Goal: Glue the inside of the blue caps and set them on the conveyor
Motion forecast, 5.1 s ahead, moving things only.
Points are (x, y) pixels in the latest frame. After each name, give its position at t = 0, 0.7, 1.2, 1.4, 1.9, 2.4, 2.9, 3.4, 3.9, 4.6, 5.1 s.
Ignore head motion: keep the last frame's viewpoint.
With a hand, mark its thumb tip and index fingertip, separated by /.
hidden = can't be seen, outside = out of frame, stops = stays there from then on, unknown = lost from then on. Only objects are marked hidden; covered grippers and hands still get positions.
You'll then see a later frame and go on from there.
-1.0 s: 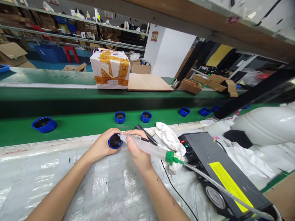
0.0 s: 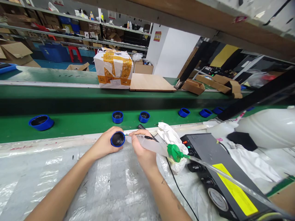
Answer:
clear glue syringe with green adapter: (153, 146) (156, 144) (156, 146) (160, 145) (155, 147) (152, 147) (151, 146) (150, 146) (149, 145) (145, 148) (143, 150)
blue cap with black interior: (118, 139) (83, 120) (80, 120) stops
blue cap with black interior: (118, 117) (118, 117) (113, 123) (118, 132) (117, 134) (118, 135) (118, 135) (117, 136) (117, 136) (118, 137) (121, 139)
left hand: (122, 145)/(123, 134) (89, 121)/(76, 111) (111, 127)/(107, 129) (116, 135)/(114, 127) (121, 138)/(120, 127) (123, 140)/(122, 130) (122, 140)/(121, 130) (122, 141)/(121, 130) (121, 141)/(121, 130) (116, 143)/(122, 131) (121, 143)/(123, 133)
right hand: (133, 135)/(132, 136) (138, 132)/(140, 128) (139, 131)/(142, 124) (140, 131)/(143, 125) (135, 134)/(136, 132) (132, 135)/(133, 134) (131, 136)/(131, 136) (130, 138)/(130, 137) (128, 138)/(128, 138) (124, 141)/(123, 141) (122, 142)/(122, 139)

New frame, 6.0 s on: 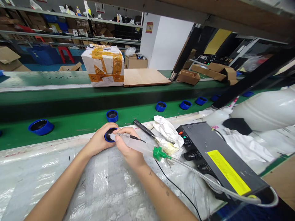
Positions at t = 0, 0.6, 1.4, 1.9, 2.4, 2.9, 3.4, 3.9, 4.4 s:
clear glue syringe with green adapter: (137, 145) (138, 144) (143, 142) (144, 142) (144, 143) (158, 136) (154, 135) (158, 136) (144, 143)
blue cap with black interior: (110, 135) (111, 135) (112, 135) (112, 134) (111, 134) (79, 115) (64, 119) stops
blue cap with black interior: (112, 116) (112, 116) (112, 116) (112, 116) (112, 116) (112, 116) (112, 116) (101, 127) (102, 130)
left hand: (118, 139)/(119, 129) (119, 139)/(119, 129) (118, 139)/(119, 128) (118, 139)/(118, 128) (117, 139)/(118, 128) (95, 121)/(84, 111) (84, 123)/(77, 110) (108, 134)/(105, 133) (112, 138)/(114, 129)
right hand: (117, 136)/(118, 134) (117, 135)/(119, 133) (123, 131)/(124, 129) (125, 131)/(125, 129) (124, 133)/(124, 131) (137, 124)/(140, 122) (136, 123)/(138, 123) (137, 125)/(139, 124) (123, 134)/(124, 132)

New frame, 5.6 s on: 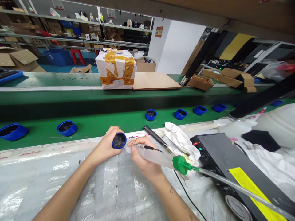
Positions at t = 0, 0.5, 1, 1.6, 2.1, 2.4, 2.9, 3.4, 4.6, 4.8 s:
clear glue syringe with green adapter: (156, 157) (153, 160) (150, 164) (147, 167) (146, 168) (147, 166) (150, 164) (153, 163) (155, 161) (155, 159)
blue cap with black interior: (119, 141) (119, 142) (120, 142) (121, 143) (123, 143) (124, 143) (126, 143) (125, 143) (122, 144) (121, 144)
right hand: (132, 147)/(132, 146) (128, 150)/(129, 148) (125, 153)/(126, 151) (122, 155)/(122, 151) (121, 155)/(123, 151) (122, 153)/(125, 148) (126, 149)/(129, 143) (129, 147)/(132, 143) (134, 144)/(132, 142) (133, 144)/(132, 143)

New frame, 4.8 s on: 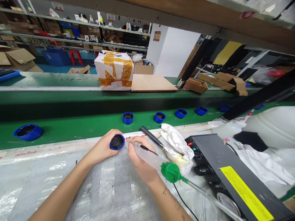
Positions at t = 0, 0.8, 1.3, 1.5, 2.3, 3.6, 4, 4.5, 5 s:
clear glue syringe with green adapter: (150, 158) (161, 152) (169, 147) (169, 145) (158, 151) (157, 148) (154, 149) (151, 151) (149, 153)
blue cap with black interior: (117, 142) (94, 125) (61, 129) stops
blue cap with black interior: (128, 118) (128, 118) (128, 118) (126, 118) (119, 141) (121, 143) stops
left hand: (120, 147)/(123, 137) (100, 128)/(92, 121) (112, 122)/(110, 115) (122, 123)/(121, 123) (121, 146)/(125, 137) (121, 146)/(124, 135) (120, 147)/(124, 136) (122, 147)/(124, 135) (123, 147)/(125, 136)
right hand: (130, 143)/(129, 143) (140, 137)/(142, 134) (149, 130)/(150, 130) (152, 129)/(153, 129) (137, 139)/(137, 139) (135, 142)/(135, 142) (132, 144)/(133, 143) (129, 146)/(128, 145) (127, 146)/(127, 144)

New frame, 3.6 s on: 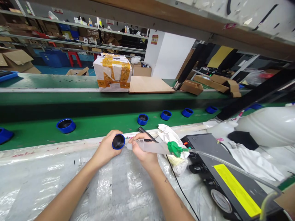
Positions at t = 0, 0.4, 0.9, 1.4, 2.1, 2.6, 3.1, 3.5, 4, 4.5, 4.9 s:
clear glue syringe with green adapter: (153, 147) (151, 148) (148, 150) (146, 151) (144, 156) (144, 156) (146, 155) (147, 154) (150, 152) stops
right hand: (132, 142)/(132, 142) (130, 143)/(130, 142) (126, 145)/(126, 145) (125, 146)/(124, 144) (123, 147)/(123, 144) (123, 146)/(124, 143) (125, 144)/(127, 141) (127, 142)/(129, 139) (130, 139)/(132, 137) (131, 140)/(131, 139) (131, 141)/(131, 140)

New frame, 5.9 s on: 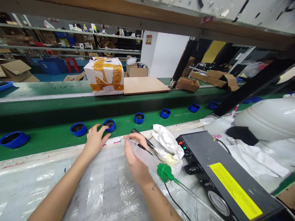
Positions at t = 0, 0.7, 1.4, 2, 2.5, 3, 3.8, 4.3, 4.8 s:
clear glue syringe with green adapter: (147, 158) (144, 156) (140, 156) (139, 155) (137, 157) (133, 161) (133, 161) (132, 160) (136, 159)
blue cap with black interior: (109, 126) (99, 144) (97, 145) (97, 145) (97, 145) (97, 145) (99, 148) stops
left hand: (108, 133)/(108, 131) (114, 145)/(115, 136) (115, 145)/(114, 136) (114, 146)/(114, 137) (113, 148)/(114, 137) (112, 148)/(115, 137) (115, 151)/(117, 140) stops
right hand: (127, 141)/(127, 138) (124, 142)/(124, 141) (120, 145)/(120, 144) (119, 147)/(118, 146) (116, 149)/(117, 148) (112, 152)/(112, 151) (110, 151)/(111, 148) (111, 150)/(112, 145) (115, 146)/(117, 142)

